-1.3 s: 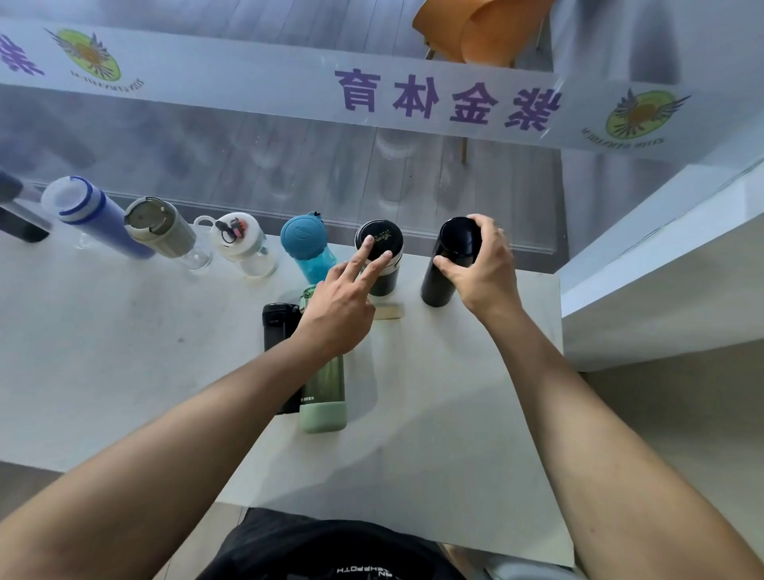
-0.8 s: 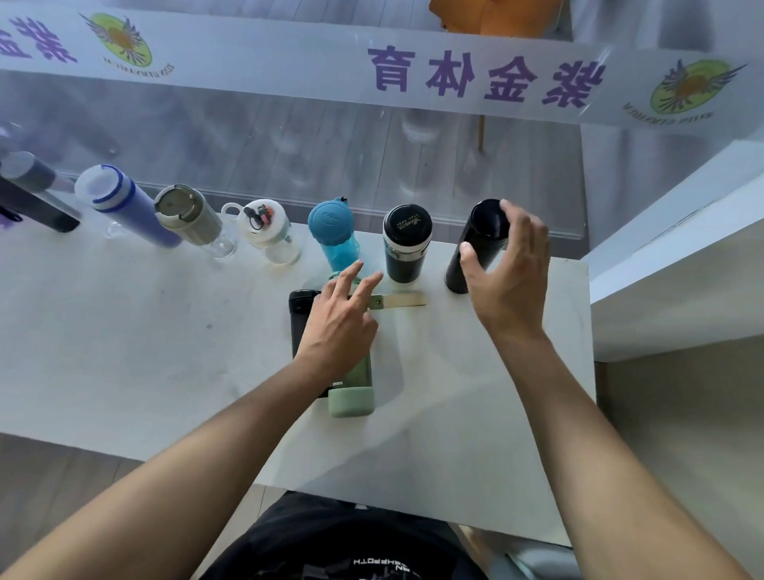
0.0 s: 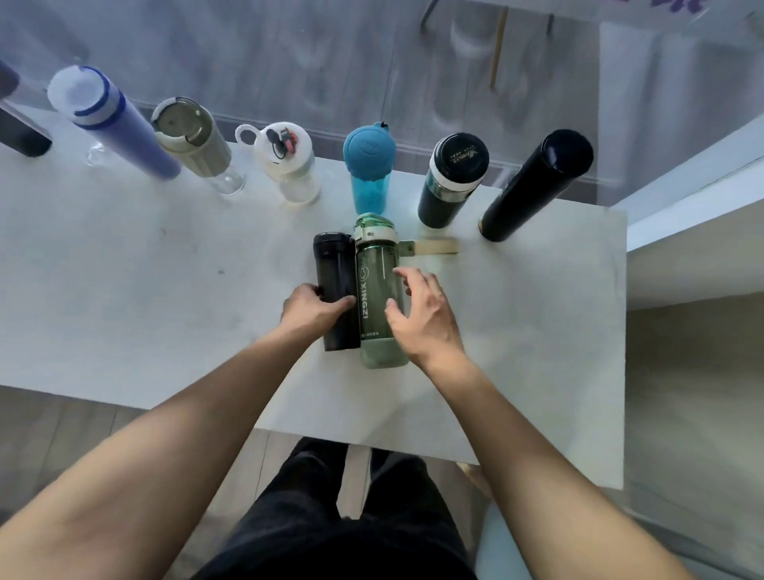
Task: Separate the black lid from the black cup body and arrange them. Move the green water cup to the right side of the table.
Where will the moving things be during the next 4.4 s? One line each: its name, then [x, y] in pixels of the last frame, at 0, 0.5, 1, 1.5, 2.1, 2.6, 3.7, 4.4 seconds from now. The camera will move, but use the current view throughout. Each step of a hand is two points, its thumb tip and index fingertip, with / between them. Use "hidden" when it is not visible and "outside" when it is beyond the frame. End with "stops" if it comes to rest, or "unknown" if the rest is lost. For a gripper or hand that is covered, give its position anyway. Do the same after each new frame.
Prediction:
dark gray cup with black lid: [338, 291] [347, 278] [464, 300] [571, 279] [598, 212] [597, 206] [587, 210] [587, 210]
green water bottle: [380, 293] [380, 293] [380, 293] [380, 293] [380, 293] [380, 293] [382, 294] [452, 343]
left hand: [353, 298]/[329, 305] [351, 318]/[328, 279] [421, 331]/[424, 274] [491, 277]/[499, 241] [561, 194]/[587, 134] [553, 191]/[582, 136] [404, 323]/[363, 299] [417, 399]/[421, 329]
right hand: [391, 302]/[396, 272] [363, 293]/[396, 252] [454, 301]/[513, 265] [553, 282]/[607, 249] [592, 217]/[639, 174] [594, 210]/[645, 165] [487, 334]/[528, 295] [459, 324]/[515, 288]

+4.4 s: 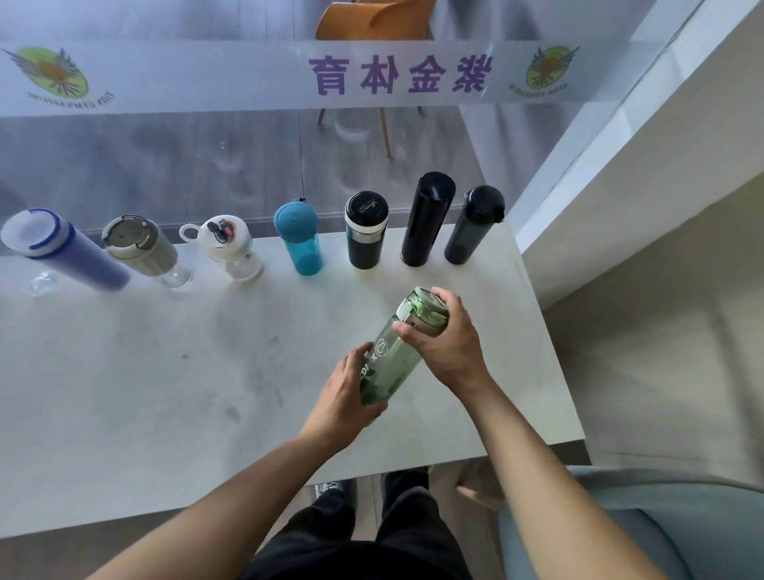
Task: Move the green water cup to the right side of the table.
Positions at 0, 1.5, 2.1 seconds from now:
green water bottle: [400, 347] [536, 208] [536, 210]
left hand: [387, 405]/[374, 346] [499, 228]/[499, 176] [491, 220]/[489, 188]
right hand: [397, 325]/[432, 290] [527, 209]/[553, 163] [525, 209]/[554, 169]

